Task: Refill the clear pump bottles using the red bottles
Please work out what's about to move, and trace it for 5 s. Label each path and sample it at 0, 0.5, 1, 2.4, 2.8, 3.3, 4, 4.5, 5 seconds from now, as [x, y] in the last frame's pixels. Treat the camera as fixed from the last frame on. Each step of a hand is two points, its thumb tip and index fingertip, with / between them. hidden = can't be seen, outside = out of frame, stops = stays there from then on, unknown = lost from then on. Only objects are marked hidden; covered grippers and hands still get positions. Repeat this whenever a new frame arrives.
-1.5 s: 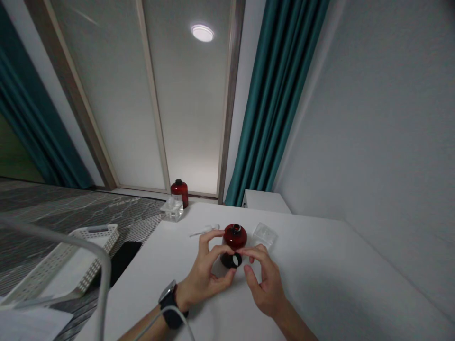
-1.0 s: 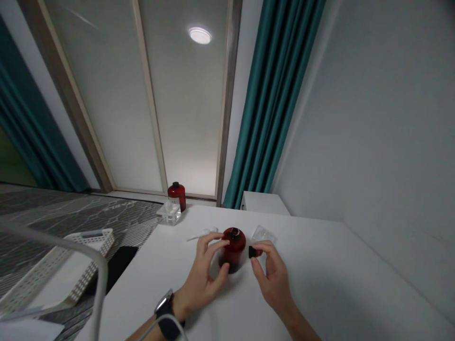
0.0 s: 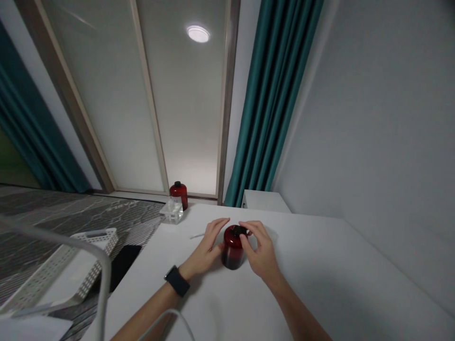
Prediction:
red bottle: [233, 247] [233, 247] [235, 249] [231, 254] stops
black bottle cap: [242, 230] [248, 231] [248, 228] [234, 237] stops
left hand: [226, 241]/[231, 221] [223, 237]/[225, 214] [229, 250]/[223, 215] [229, 259]/[231, 234] [230, 258]/[230, 235] [230, 258]/[230, 234] [235, 239]/[235, 235] [233, 241]/[233, 234] [236, 241]/[231, 235]
right hand: [244, 234]/[239, 224] [250, 236]/[249, 222] [251, 233]/[250, 218] [238, 240]/[233, 237] [239, 243]/[238, 232] [243, 239]/[240, 229] [237, 254]/[242, 225] stops

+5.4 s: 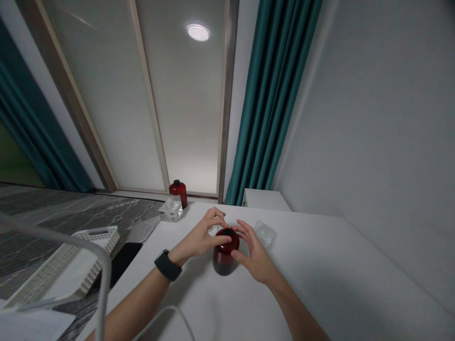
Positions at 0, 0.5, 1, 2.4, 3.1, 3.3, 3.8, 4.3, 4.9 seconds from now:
red bottle: [226, 252] [226, 252] [225, 253] [228, 247] [229, 241] [231, 239] [234, 223] [233, 213] [232, 206]
black bottle cap: [228, 232] [228, 233] [227, 233] [230, 230] [232, 223] [233, 222] [237, 207] [236, 199] [235, 193]
left hand: [230, 238]/[230, 234] [232, 238]/[225, 232] [234, 238]/[225, 234] [216, 238]/[221, 228] [221, 241]/[218, 222] [223, 242]/[220, 224] [213, 237]/[216, 224] [210, 239]/[216, 227] [206, 234]/[209, 223]
right hand: [231, 252]/[237, 223] [223, 257]/[236, 223] [222, 257]/[234, 224] [234, 247]/[235, 228] [239, 239]/[234, 222] [236, 229]/[233, 221] [238, 210]/[233, 209] [239, 203]/[234, 193] [238, 204]/[237, 187]

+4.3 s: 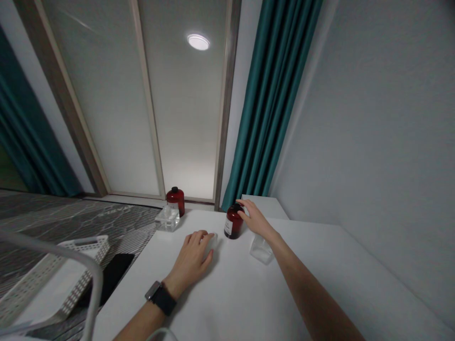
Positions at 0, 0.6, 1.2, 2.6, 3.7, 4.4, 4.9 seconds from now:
clear square pump bottle: [261, 249] [261, 249] [261, 249] [232, 269] stops
white pump head with tube: [213, 240] [213, 240] [213, 240] [208, 238] [228, 249] [237, 256] [255, 244]
left hand: [210, 250]/[216, 237] [205, 245]/[209, 233] [217, 259]/[225, 250] [199, 240]/[200, 234] [222, 255]/[224, 244] [232, 262]/[234, 250] [228, 269]/[225, 237]
right hand: [239, 212]/[234, 202] [238, 212]/[237, 195] [256, 234]/[253, 218] [230, 282]/[235, 240] [246, 255]/[244, 239] [242, 258]/[237, 250] [264, 241]/[260, 234]

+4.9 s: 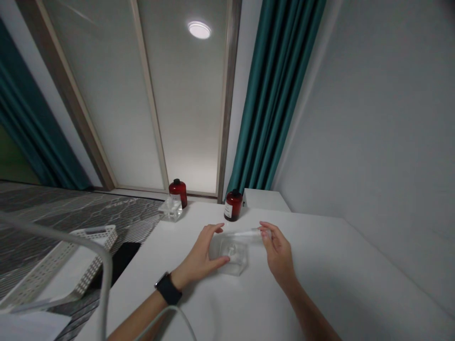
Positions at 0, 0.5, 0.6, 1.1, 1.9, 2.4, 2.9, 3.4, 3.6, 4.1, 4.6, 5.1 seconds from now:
white pump head with tube: [255, 233] [259, 234] [257, 234] [238, 241] [235, 243] [234, 242] [234, 245] [234, 244] [234, 244] [234, 242] stops
left hand: [227, 257]/[225, 226] [226, 268]/[229, 240] [226, 268]/[230, 240] [228, 270]/[230, 243] [229, 270]/[230, 243] [228, 270]/[230, 242] [228, 271]/[231, 243] [228, 271]/[231, 243] [228, 270]/[231, 242] [228, 269]/[231, 242] stops
right hand: [263, 231]/[259, 224] [268, 227]/[265, 218] [266, 227]/[261, 218] [235, 239]/[228, 227] [234, 252]/[238, 224] [239, 250]/[243, 223] [241, 253]/[241, 224] [238, 252]/[238, 226] [237, 252]/[238, 225] [236, 251]/[238, 225] stops

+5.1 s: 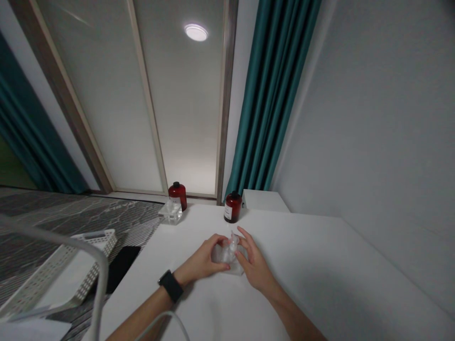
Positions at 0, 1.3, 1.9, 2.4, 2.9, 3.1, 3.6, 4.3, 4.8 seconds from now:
clear square pump bottle: [230, 258] [231, 255] [233, 252] [232, 253] [229, 253] [228, 252] [232, 253] [227, 248] [212, 242]
white pump head with tube: [234, 242] [234, 239] [234, 239] [234, 241] [233, 242] [232, 241] [234, 241] [228, 236] [212, 230]
left hand: [228, 268]/[229, 242] [230, 264]/[229, 241] [224, 252]/[224, 248] [225, 263]/[228, 235] [230, 265]/[229, 242] [229, 264]/[230, 240] [223, 262]/[227, 236] [205, 231]/[207, 221] [175, 215]/[158, 207]
right hand: [235, 250]/[237, 228] [234, 250]/[237, 231] [240, 249]/[241, 230] [237, 258]/[237, 230] [232, 244]/[230, 236] [234, 247]/[228, 236] [238, 264]/[236, 233] [231, 255]/[230, 233] [215, 248]/[216, 228]

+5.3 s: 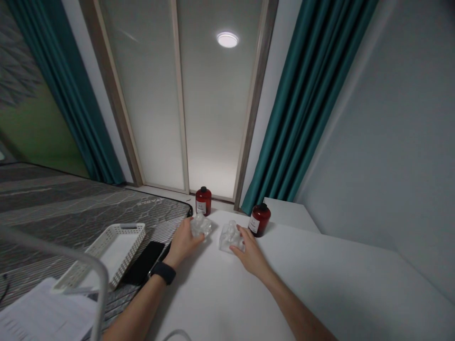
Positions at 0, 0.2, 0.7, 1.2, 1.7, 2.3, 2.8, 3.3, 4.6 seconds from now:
clear square pump bottle: [230, 239] [237, 245] [287, 245] stops
white pump head with tube: [232, 228] [239, 233] [292, 234] stops
clear square pump bottle: [201, 227] [205, 233] [219, 242] [219, 242] [198, 227] [183, 221] [183, 222] [193, 223] [243, 257]
red bottle: [203, 201] [203, 201] [203, 201] [203, 201] [203, 201] [202, 202] [204, 202] [219, 214] [281, 264]
left hand: [201, 233]/[196, 219] [205, 241]/[201, 224] [218, 251]/[214, 230] [219, 250]/[214, 232] [201, 232]/[192, 219] [188, 226]/[176, 217] [189, 227]/[176, 217] [197, 228]/[185, 218] [239, 265]/[239, 243]
right hand: [232, 247]/[234, 227] [241, 252]/[243, 230] [291, 252]/[293, 234] [298, 253]/[300, 242] [236, 244]/[229, 239] [205, 202]/[208, 193] [199, 199]/[207, 189] [215, 209]/[223, 196] [285, 261]/[286, 237]

